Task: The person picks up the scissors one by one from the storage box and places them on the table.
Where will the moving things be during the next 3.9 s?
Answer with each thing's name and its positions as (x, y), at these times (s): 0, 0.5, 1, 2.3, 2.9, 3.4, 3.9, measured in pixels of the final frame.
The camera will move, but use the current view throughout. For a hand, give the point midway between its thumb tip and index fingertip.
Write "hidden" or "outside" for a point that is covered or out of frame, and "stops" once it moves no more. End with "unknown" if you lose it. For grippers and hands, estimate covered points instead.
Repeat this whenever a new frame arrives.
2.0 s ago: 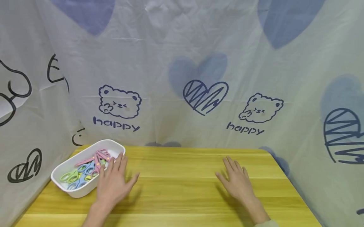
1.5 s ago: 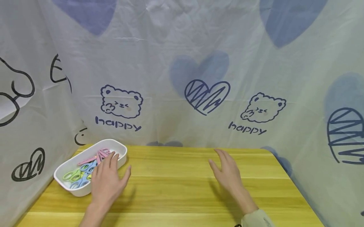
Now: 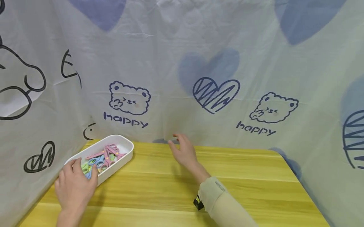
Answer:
white storage box: (100, 161) (100, 161) (99, 162) (100, 162) (106, 163) (111, 162) (121, 161)
left hand: (91, 161) (80, 166) (76, 173) (78, 176) (84, 174) (89, 173) (97, 169)
right hand: (170, 136) (157, 137) (143, 141) (133, 147) (140, 149) (145, 149) (153, 152)

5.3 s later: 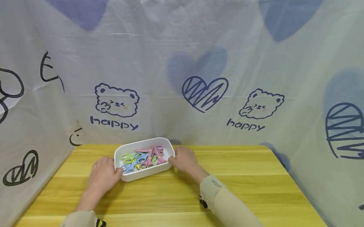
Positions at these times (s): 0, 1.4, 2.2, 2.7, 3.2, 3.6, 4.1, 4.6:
white storage box: (144, 159) (181, 155) (185, 154) stops
pink scissors: (159, 156) (159, 156) (159, 156) (159, 156) (159, 156) (159, 156) (159, 156) (195, 153)
left hand: (119, 163) (156, 152) (160, 150) stops
right hand: (172, 155) (205, 157) (209, 156) (210, 153) (205, 146) (199, 143) (193, 143) (193, 144)

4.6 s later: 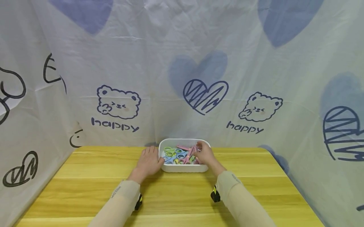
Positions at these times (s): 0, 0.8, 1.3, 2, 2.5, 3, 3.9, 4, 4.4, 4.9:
pink scissors: (196, 154) (192, 155) (191, 156) (192, 155) (192, 154) (192, 150) (196, 147) (198, 149) (205, 153) (212, 162)
right hand: (194, 146) (192, 149) (190, 152) (190, 151) (189, 151) (190, 146) (195, 141) (197, 141) (203, 145) (210, 152)

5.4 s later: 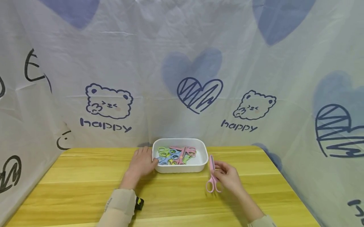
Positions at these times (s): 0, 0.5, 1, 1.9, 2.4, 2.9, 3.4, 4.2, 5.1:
pink scissors: (213, 176) (222, 184) (233, 192) (241, 194) (241, 194) (243, 194) (243, 194) (239, 188) (239, 188)
right hand: (210, 164) (217, 170) (225, 177) (232, 182) (233, 182) (233, 181) (233, 181) (233, 181) (225, 160)

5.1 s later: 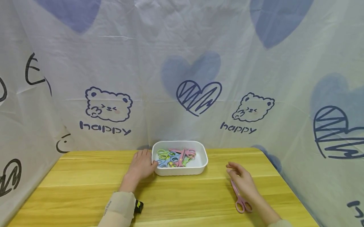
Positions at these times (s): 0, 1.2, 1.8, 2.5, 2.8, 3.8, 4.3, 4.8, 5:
right hand: (224, 163) (196, 148) (188, 146) (183, 153) (182, 153) (178, 154) stops

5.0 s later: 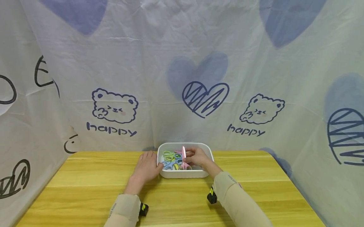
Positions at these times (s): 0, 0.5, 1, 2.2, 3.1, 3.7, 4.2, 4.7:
pink scissors: (184, 160) (184, 157) (184, 154) (191, 158) (202, 168) (207, 178) (214, 188) (220, 195)
right hand: (183, 153) (183, 148) (183, 144) (190, 148) (201, 157) (205, 166) (211, 174) (216, 181)

